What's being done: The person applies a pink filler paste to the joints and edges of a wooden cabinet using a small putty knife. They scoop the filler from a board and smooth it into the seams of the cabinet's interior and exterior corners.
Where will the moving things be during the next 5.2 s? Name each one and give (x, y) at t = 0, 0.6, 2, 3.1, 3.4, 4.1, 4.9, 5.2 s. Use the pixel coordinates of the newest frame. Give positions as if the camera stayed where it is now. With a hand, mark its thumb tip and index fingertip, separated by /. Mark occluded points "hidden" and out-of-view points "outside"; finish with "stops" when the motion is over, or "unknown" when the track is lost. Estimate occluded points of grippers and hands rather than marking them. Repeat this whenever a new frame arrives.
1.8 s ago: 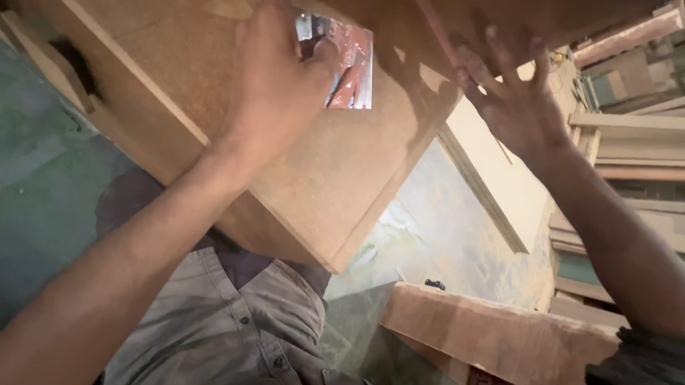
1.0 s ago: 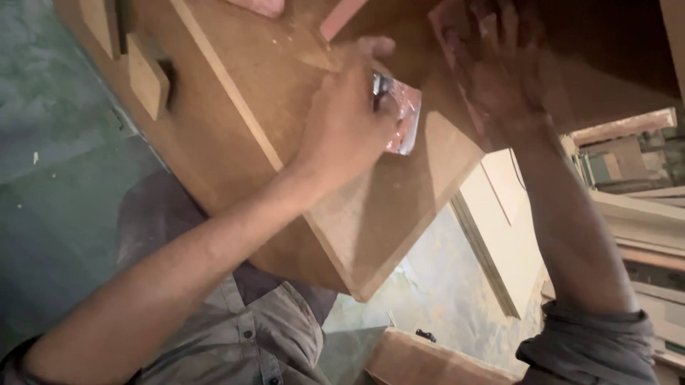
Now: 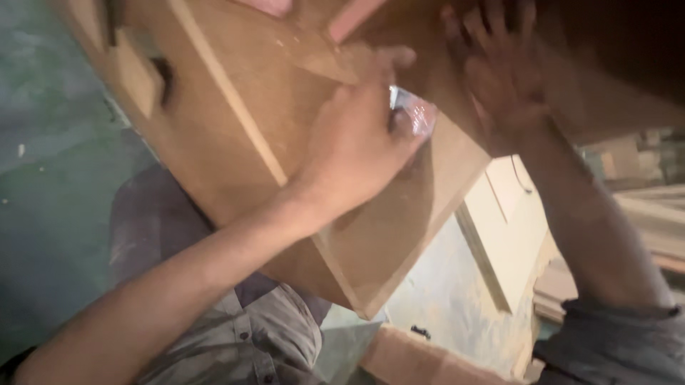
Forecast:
small metal putty knife blade smeared with pink filler: (405, 118) (409, 132) (472, 208) (369, 79) (365, 81) (360, 84) (273, 15) (293, 60)
left hand: (420, 110)/(407, 50) (399, 112)/(401, 97) (479, 188)/(470, 137) (362, 59)/outside (356, 71)/outside (352, 68)/outside outside (284, 30)/outside
right hand: (460, 63)/(451, 17) (505, 171)/(503, 154) (550, 278)/(520, 218) (456, 62)/(454, 17) (436, 40)/(434, 17) (442, 19)/(444, 22) (396, 59)/(399, 41) (407, 91)/(406, 43)

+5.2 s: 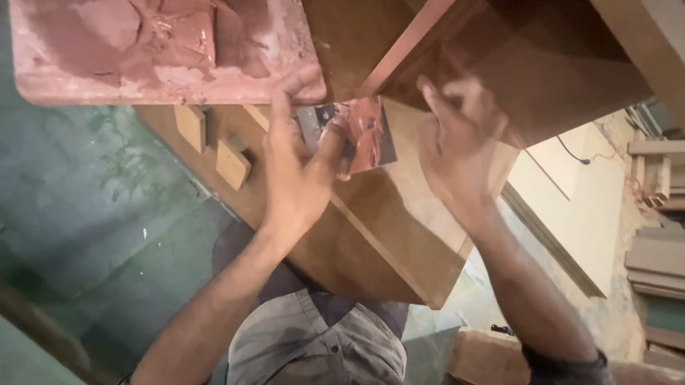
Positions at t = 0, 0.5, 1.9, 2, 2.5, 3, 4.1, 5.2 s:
small metal putty knife blade smeared with pink filler: (347, 137) (356, 144) (333, 173) (353, 195) (395, 203) (377, 170) (300, 200) (269, 193)
left hand: (337, 121)/(317, 69) (347, 129)/(323, 79) (315, 161)/(290, 118) (336, 180)/(322, 134) (382, 187)/(369, 146) (362, 158)/(342, 117) (281, 186)/(249, 142) (253, 181)/(218, 145)
right hand: (426, 125)/(417, 92) (401, 197)/(397, 170) (413, 187)/(418, 132) (407, 221)/(408, 163) (460, 248)/(460, 215) (445, 176)/(454, 137) (388, 195)/(378, 176) (394, 114)/(351, 88)

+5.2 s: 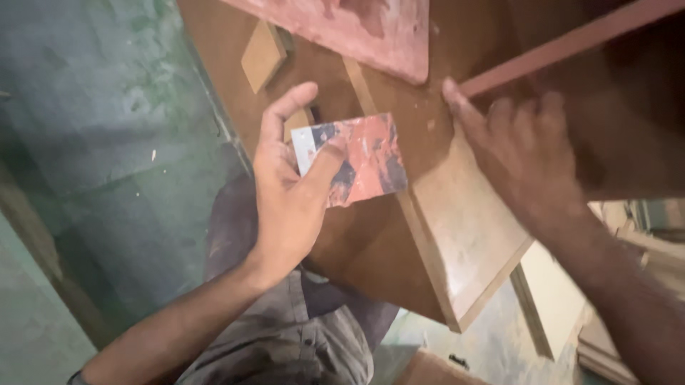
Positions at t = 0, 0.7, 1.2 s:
small metal putty knife blade smeared with pink filler: (349, 160) (368, 176) (367, 181)
left hand: (340, 142)/(314, 90) (357, 161)/(338, 107) (354, 167)/(333, 113)
right hand: (486, 125)/(453, 82) (482, 137)/(450, 96) (494, 161)/(483, 102)

